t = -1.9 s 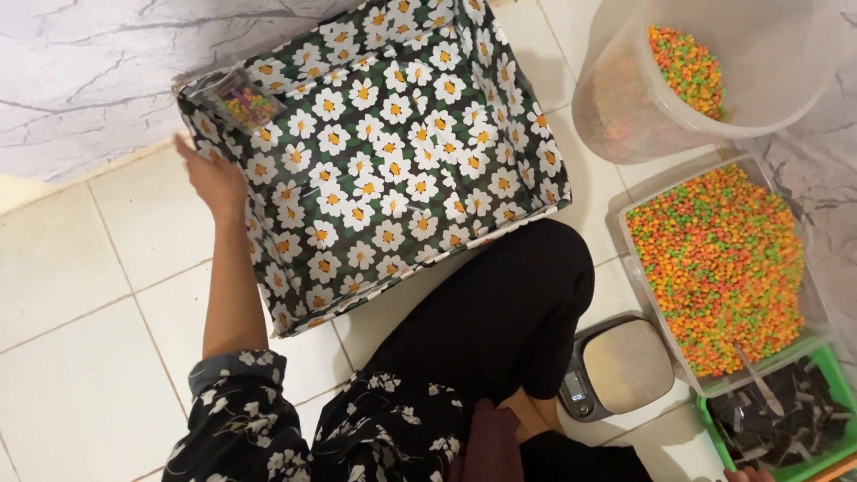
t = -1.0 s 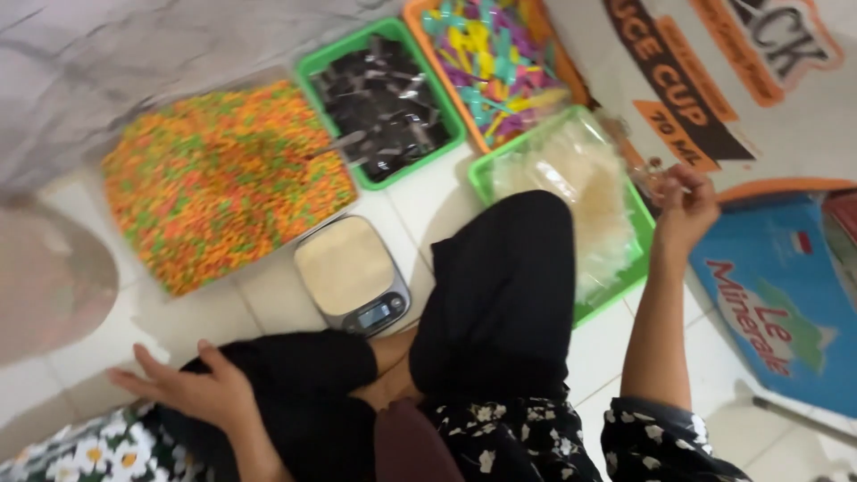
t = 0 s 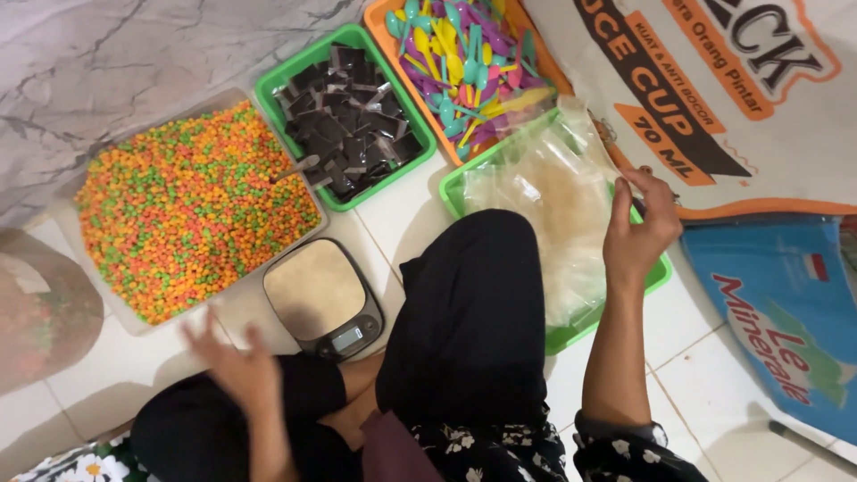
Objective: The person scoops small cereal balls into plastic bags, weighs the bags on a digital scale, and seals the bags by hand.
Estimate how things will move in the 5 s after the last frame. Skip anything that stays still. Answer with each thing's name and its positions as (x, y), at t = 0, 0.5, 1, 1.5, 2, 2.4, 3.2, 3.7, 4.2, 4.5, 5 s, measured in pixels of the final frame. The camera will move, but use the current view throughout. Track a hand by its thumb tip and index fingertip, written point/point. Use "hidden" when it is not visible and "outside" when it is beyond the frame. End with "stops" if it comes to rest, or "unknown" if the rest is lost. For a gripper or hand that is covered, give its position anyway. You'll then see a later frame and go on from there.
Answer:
clear plastic zip bag: (599, 154) (388, 276) (352, 314) (319, 336) (297, 405) (298, 387) (327, 359) (341, 289) (378, 197) (397, 159) (409, 143)
left hand: (250, 325)/(209, 309) (399, 291)/(369, 240) (345, 306)/(338, 282) (343, 354)/(328, 306) (331, 419)/(341, 323) (339, 430)/(336, 319) (367, 379)/(340, 306) (370, 295)/(353, 257) (417, 215)/(375, 163) (437, 174)/(396, 120) (444, 159)/(406, 110)
right hand: (628, 180)/(624, 172) (396, 274)/(377, 250) (367, 284)/(351, 267) (315, 319)/(332, 325) (287, 395)/(307, 389) (294, 405)/(315, 397) (368, 349)/(328, 383) (363, 315)/(317, 284) (458, 91)/(457, 76) (451, 102)/(453, 89) (454, 70)/(454, 68)

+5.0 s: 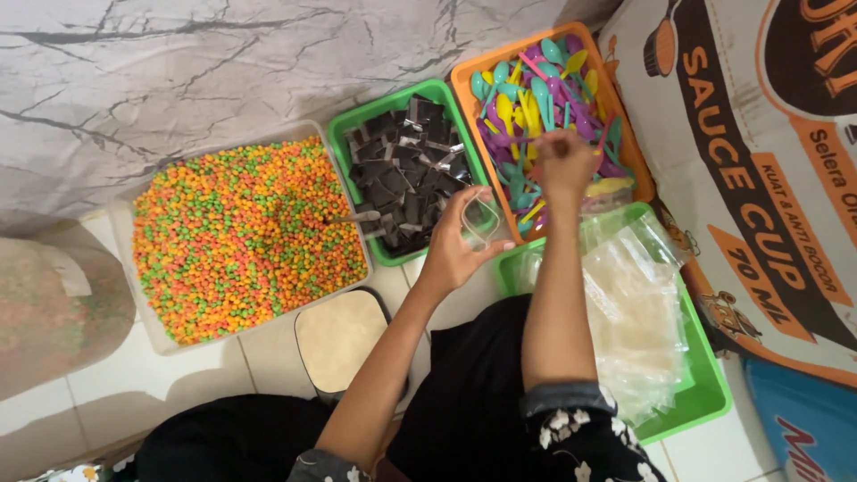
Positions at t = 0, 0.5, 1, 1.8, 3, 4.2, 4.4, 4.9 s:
clear plastic zip bag: (481, 222) (476, 226) (469, 249) (452, 259) outside (257, 448) (213, 418) (199, 344)
purple plastic spoon: hidden (572, 162) (553, 172) (529, 181) outside (242, 442) (202, 418) hidden
metal spoon: (351, 218) (351, 218) (351, 218) (351, 218) (351, 218) (351, 218) (351, 218) (300, 225)
left hand: (515, 247)/(486, 188) (505, 253)/(483, 190) (505, 278)/(477, 211) (490, 289)/(460, 217) outside/(308, 469) (303, 481)/(258, 395) (259, 426)/(202, 372) (235, 339)/(183, 309)
right hand: (536, 143)/(537, 142) (623, 138)/(642, 138) (568, 142)/(572, 134) (563, 154)/(572, 136) outside (320, 343)/(306, 336) (356, 262)/(347, 243) (304, 223)/(302, 214)

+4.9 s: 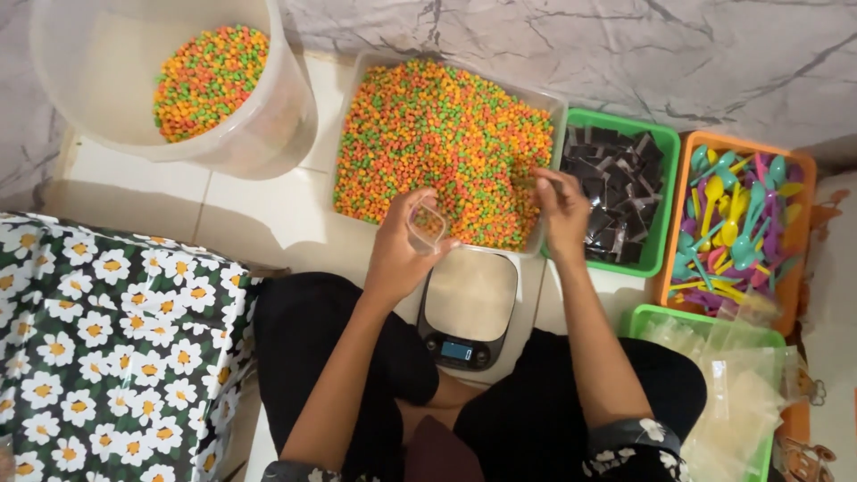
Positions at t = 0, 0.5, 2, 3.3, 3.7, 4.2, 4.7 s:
clear plastic zip bag: (426, 228) (432, 199) (460, 176) (478, 175) (483, 172) (441, 163) (441, 164)
metal spoon: (533, 181) (547, 206) (541, 178) (555, 171) (531, 181) (570, 183) (539, 181)
left hand: (460, 242)/(430, 191) (465, 210)/(437, 166) (485, 187)/(466, 139) (497, 194)/(486, 137) (510, 181)/(490, 128) (437, 155)/(440, 106) (478, 180)/(442, 125)
right hand: (538, 181)/(535, 172) (590, 179)/(583, 171) (599, 211)/(594, 204) (609, 168)/(612, 154) (550, 214)/(542, 213) (607, 176)/(604, 165) (586, 177)/(586, 168)

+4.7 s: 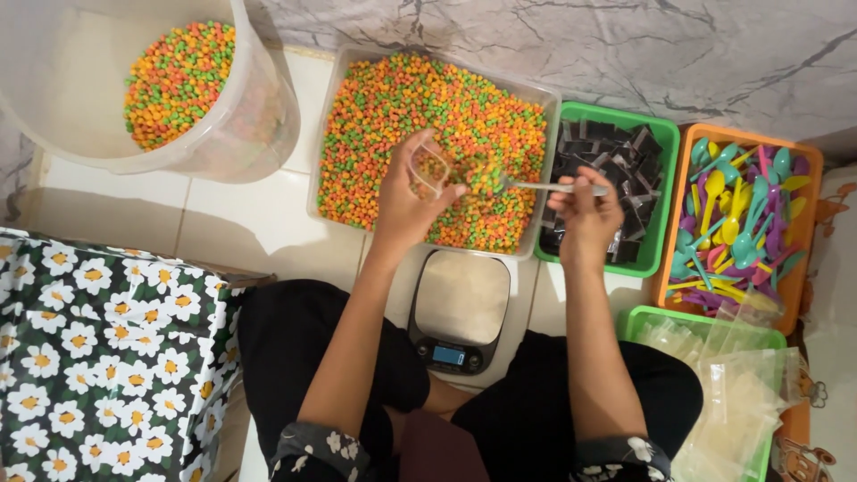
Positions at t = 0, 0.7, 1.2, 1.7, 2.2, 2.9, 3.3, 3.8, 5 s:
clear plastic zip bag: (428, 173) (483, 179) (443, 180) (431, 181) (462, 173) (459, 167) (457, 211) (486, 286) (476, 304)
purple plastic spoon: hidden hidden (431, 162) hidden hidden hidden hidden hidden (458, 312)
metal spoon: (533, 186) (504, 201) (573, 177) (535, 191) (561, 173) (569, 167) (536, 193) stops
left hand: (468, 189)/(429, 132) (511, 194)/(486, 137) (452, 184)/(440, 115) (469, 199)/(447, 135) (494, 188)/(467, 130) (502, 197)/(466, 125) (477, 222)/(491, 170) (499, 309)/(514, 235) (325, 279)/(301, 285)
right hand: (583, 180)/(583, 170) (510, 214)/(502, 201) (623, 186)/(625, 171) (573, 187)/(572, 177) (628, 174)/(634, 158) (623, 181)/(627, 166) (569, 196)/(599, 173) (529, 276)/(529, 259) (525, 307)/(530, 298)

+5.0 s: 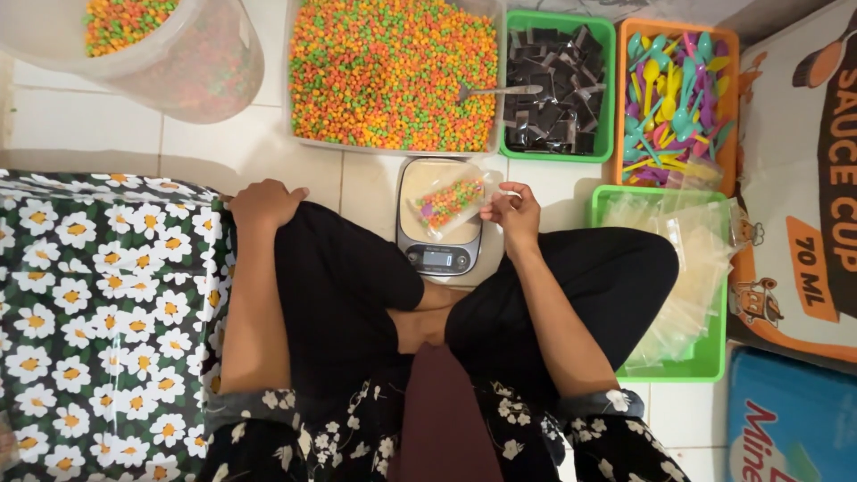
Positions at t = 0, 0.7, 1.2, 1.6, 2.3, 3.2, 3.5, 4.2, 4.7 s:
clear plastic zip bag: (453, 201) (447, 201) (447, 201) (447, 200) (483, 194) (530, 141) (523, 142) (520, 132) (516, 130)
left hand: (307, 188)/(285, 202) (305, 190)/(283, 202) (302, 188)/(281, 201) (301, 186)/(284, 196) (495, 241)/(523, 185) (553, 172)/(548, 123) (545, 172)/(539, 128) (545, 164)/(540, 116) (539, 162)/(532, 112)
right hand: (497, 195)/(500, 187) (504, 185)/(509, 182) (547, 176)/(554, 171) (487, 185)/(494, 183) (506, 195)/(500, 201) (545, 149)/(541, 138) (544, 143)/(542, 136) (531, 123)/(537, 100) (513, 134)/(521, 118)

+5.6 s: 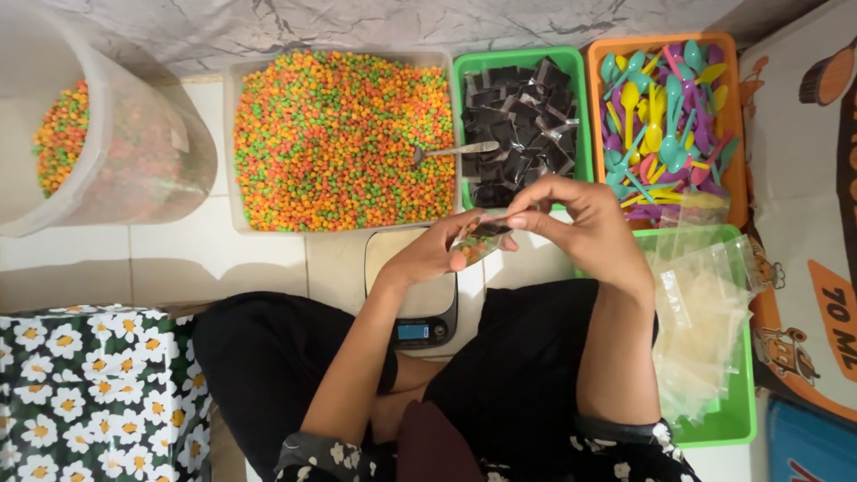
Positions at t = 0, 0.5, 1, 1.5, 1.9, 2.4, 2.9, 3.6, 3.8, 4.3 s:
clear plastic zip bag: (479, 241) (455, 263) (461, 327) (463, 413) (457, 384) (455, 392) (450, 399) (455, 381) (452, 377) (446, 381)
dark chocolate sachet: (493, 226) (463, 263) (464, 342) (463, 410) (463, 379) (458, 384) (455, 397) (454, 370) (453, 370) (441, 378)
left hand: (475, 268)/(510, 210) (452, 303)/(500, 223) (450, 360)/(507, 274) (413, 460)/(517, 386) (414, 418)/(524, 321) (416, 416)/(513, 341) (416, 425)/(502, 374) (470, 336)/(475, 328) (466, 338)/(468, 339) (436, 324)/(439, 324)
right hand: (511, 226)/(511, 211) (476, 263)/(474, 250) (474, 348)/(471, 339) (475, 399)/(458, 392) (462, 362)/(450, 349) (464, 356)/(471, 361) (460, 391)/(459, 383) (487, 362)/(477, 339) (487, 357)/(477, 325) (476, 367)/(456, 355)

